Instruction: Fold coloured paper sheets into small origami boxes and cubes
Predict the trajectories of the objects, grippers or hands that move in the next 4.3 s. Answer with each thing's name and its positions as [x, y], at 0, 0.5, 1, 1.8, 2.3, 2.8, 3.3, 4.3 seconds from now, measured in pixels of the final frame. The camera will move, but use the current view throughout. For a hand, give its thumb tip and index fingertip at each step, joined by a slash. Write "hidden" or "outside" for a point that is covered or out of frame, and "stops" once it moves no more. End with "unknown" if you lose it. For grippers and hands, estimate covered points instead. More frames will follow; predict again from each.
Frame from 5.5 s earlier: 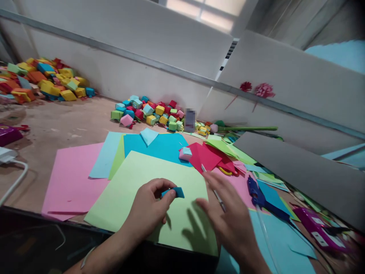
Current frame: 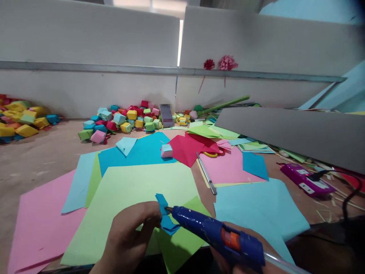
small folded blue paper: [165, 215] [167, 214] [169, 213] [190, 219] [187, 219] [185, 223] [183, 227] [163, 207]
blue hot glue gun: hidden hidden [252, 214] [222, 197] [226, 196] [215, 193] [204, 192] [215, 242]
left hand: [155, 215]/[163, 218] [156, 216]/[166, 217] [153, 215]/[150, 181] [183, 227]/[183, 218] [180, 221]/[185, 223] [177, 221]/[180, 223] [171, 226]/[177, 236] [158, 207]/[160, 213]

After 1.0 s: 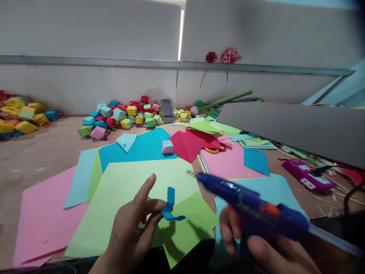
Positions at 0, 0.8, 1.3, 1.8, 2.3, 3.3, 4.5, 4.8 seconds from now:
small folded blue paper: [170, 208] [191, 214] [188, 214] [186, 218] [184, 221] [164, 202] [173, 213] [176, 215]
blue hot glue gun: [254, 209] [224, 194] [228, 192] [218, 190] [208, 189] [214, 235] [215, 201] [212, 196]
left hand: [154, 209]/[151, 176] [185, 222]/[184, 212] [181, 216]/[186, 218] [178, 216]/[182, 217] [172, 221]/[178, 230] [159, 202]/[161, 207] [175, 210]/[173, 197] [180, 213]/[182, 219]
right hand: [239, 239]/[233, 237] [191, 215]/[193, 203] [194, 207]/[197, 205] [195, 214]/[198, 208] [190, 213]/[191, 209] [205, 238]/[220, 250] [186, 211]/[199, 216] [185, 213]/[194, 210]

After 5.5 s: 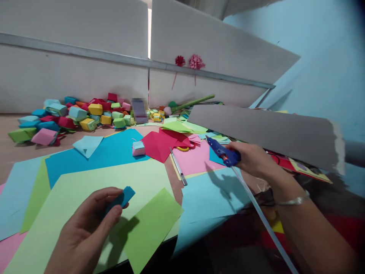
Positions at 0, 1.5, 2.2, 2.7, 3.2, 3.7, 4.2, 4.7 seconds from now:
small folded blue paper: [121, 199] [131, 195] [138, 216] [140, 209] [136, 219] [142, 211] [150, 204] [146, 206]
blue hot glue gun: [224, 153] [218, 142] [212, 146] stops
left hand: [122, 207]/[117, 195] [132, 201]/[126, 180] [134, 220]/[137, 206] [134, 217]/[143, 215] [134, 221]/[136, 217] [142, 214]/[138, 192] [139, 205]/[144, 206] [149, 211]/[149, 216]
right hand: [228, 159]/[225, 155] [214, 143]/[210, 139] [141, 210]/[139, 206] [150, 207]/[146, 210] [150, 222]/[140, 221] [153, 210]/[153, 202] [145, 216]/[157, 215] [150, 208]/[151, 208]

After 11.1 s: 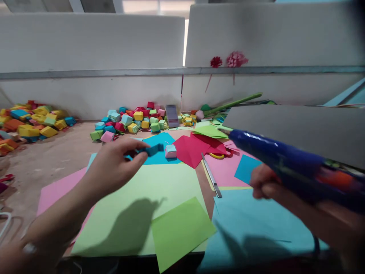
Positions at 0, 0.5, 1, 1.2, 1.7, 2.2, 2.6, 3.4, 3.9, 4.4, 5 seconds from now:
small folded blue paper: [152, 151] [171, 144] [173, 145] [173, 145] [173, 146] [169, 149] [170, 149] [182, 147] [222, 150] [216, 153] [218, 154]
blue hot glue gun: hidden [247, 140] [247, 142] [247, 141] [244, 142] [242, 143] [243, 145] [257, 141] [246, 148] [231, 152] [233, 150]
pink and pale blue paper cube: [171, 152] [171, 152] [171, 152] [171, 152] [171, 152] [172, 153] [172, 153] [180, 155] [212, 164] [209, 161] [209, 160]
left hand: [148, 155]/[150, 152] [168, 143]/[171, 145] [168, 143]/[172, 146] [167, 143]/[172, 147] [165, 145]/[171, 148] [168, 155]/[174, 148] [173, 152]/[173, 150] [183, 152]/[178, 144] [220, 154]/[211, 146] [213, 148]/[209, 149] [224, 166]/[217, 152]

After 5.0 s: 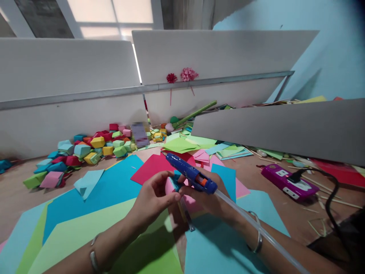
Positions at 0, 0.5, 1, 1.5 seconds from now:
small folded blue paper: [177, 180] [177, 184] [178, 184] [180, 188]

